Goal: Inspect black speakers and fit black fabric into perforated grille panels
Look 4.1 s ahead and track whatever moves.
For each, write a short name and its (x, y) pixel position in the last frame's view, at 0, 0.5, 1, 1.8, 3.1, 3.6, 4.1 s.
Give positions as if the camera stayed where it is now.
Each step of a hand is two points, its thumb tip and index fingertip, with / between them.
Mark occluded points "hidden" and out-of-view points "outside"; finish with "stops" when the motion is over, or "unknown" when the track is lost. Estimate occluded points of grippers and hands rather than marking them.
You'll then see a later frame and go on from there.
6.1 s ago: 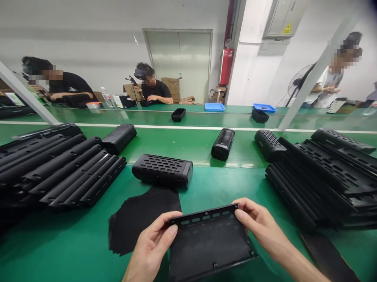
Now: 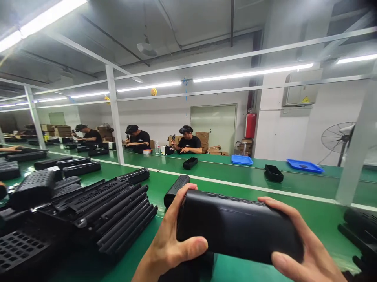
black speaker: (239, 227) (236, 222) (233, 218) (234, 216) (228, 217) (262, 209) hidden
left hand: (203, 242)/(195, 186) (213, 215)/(213, 189) unknown

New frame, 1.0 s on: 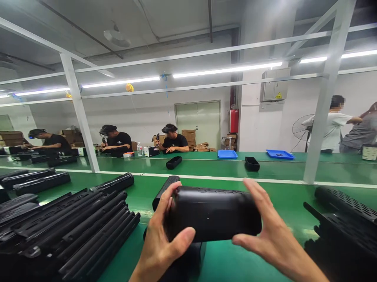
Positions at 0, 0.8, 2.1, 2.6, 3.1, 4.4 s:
black speaker: (213, 214) (212, 211) (206, 213) (243, 199) hidden (273, 211)
right hand: (229, 238)/(240, 185) (239, 228)/(242, 188) (239, 223)/(234, 195) (248, 195)/(246, 199) unknown

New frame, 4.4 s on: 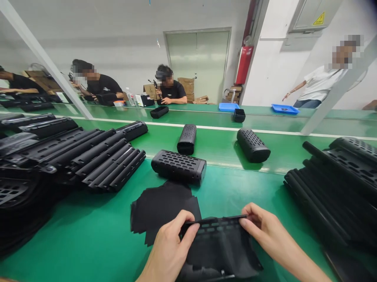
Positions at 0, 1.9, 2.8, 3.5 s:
black perforated grille panel: (219, 247) (227, 243) (225, 245) (223, 239)
black fabric sheet: (218, 252) (227, 247) (225, 249) (224, 242)
left hand: (196, 222)/(194, 228) (200, 218)/(195, 208) (210, 219)/(212, 222) (201, 225)/(194, 214)
right hand: (240, 216)/(244, 224) (245, 219)/(241, 223) (246, 221)/(240, 224) (252, 218)/(245, 218)

